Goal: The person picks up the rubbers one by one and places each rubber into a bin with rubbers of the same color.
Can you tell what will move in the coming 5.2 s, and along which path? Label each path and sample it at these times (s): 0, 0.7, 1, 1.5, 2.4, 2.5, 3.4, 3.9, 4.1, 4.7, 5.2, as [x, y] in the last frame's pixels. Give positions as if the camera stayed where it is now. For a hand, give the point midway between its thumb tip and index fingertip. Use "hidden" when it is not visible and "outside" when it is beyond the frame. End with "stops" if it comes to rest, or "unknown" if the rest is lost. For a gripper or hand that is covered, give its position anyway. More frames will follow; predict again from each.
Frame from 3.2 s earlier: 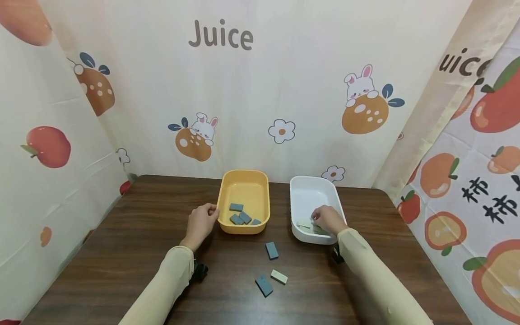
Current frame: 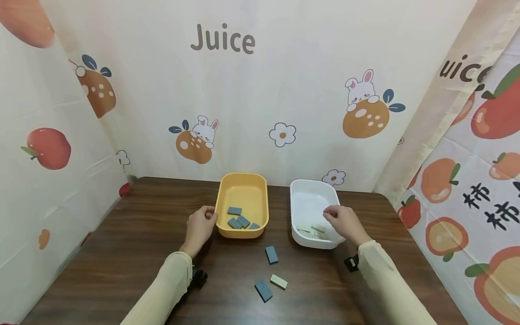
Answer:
left hand: [214, 212] [214, 213] [214, 212] [217, 212] [236, 216] [239, 217] [259, 230] [267, 238] [270, 243] [277, 257] [278, 262]
right hand: [325, 216] [344, 219] [346, 223] [346, 227] stops

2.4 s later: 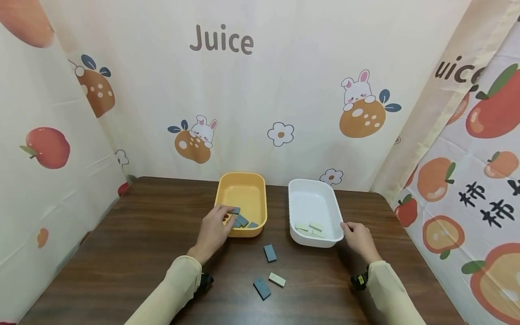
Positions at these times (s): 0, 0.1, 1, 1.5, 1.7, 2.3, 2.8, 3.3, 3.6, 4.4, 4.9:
left hand: [235, 215] [237, 216] [258, 229] [265, 237] [269, 242] [276, 256] [276, 261] [276, 264] [276, 264] [272, 267] [272, 267]

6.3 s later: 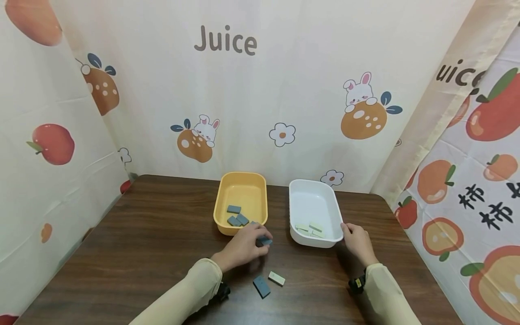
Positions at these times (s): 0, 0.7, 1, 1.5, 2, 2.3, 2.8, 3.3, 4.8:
dark grey-blue rubber: [265, 241] [259, 229] [256, 225] [251, 219] [249, 212] [251, 210] [255, 212] [253, 218] [254, 217]
left hand: [270, 246] [265, 235] [262, 230] [257, 223] [254, 217] [256, 216] [258, 216] [257, 221] [243, 209]

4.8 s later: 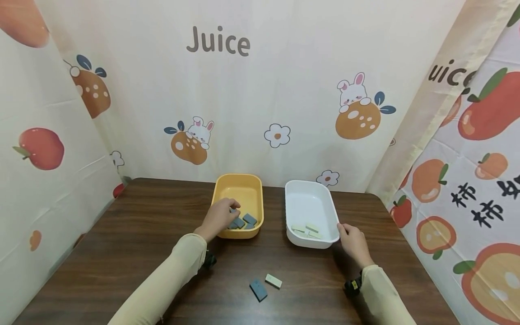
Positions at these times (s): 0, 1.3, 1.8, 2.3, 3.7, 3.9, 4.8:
left hand: [239, 211] [221, 206] [212, 205] [212, 209] stops
right hand: [340, 229] [340, 229] [340, 229] [340, 229] [337, 227] [331, 228] [293, 252]

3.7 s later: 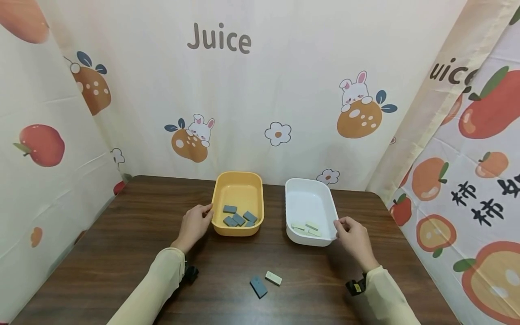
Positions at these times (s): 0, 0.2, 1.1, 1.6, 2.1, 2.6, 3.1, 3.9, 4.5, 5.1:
pale green rubber: [274, 278] [274, 278] [274, 278] [274, 278] [273, 277] [273, 275] [276, 271] [286, 250] [293, 236] [306, 222]
right hand: [337, 225] [331, 226] [293, 249] [277, 270] [271, 282] [270, 280] [274, 276] [285, 253] [292, 238] [305, 224]

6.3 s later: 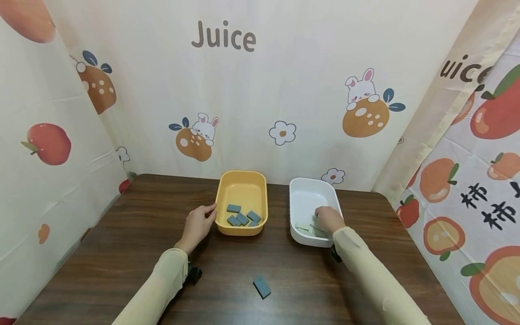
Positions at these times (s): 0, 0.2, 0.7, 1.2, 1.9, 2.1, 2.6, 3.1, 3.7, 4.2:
right hand: [319, 219] [321, 221] [323, 221] [322, 214] [332, 212] [335, 212] [344, 216] [347, 222] [344, 224] [343, 224]

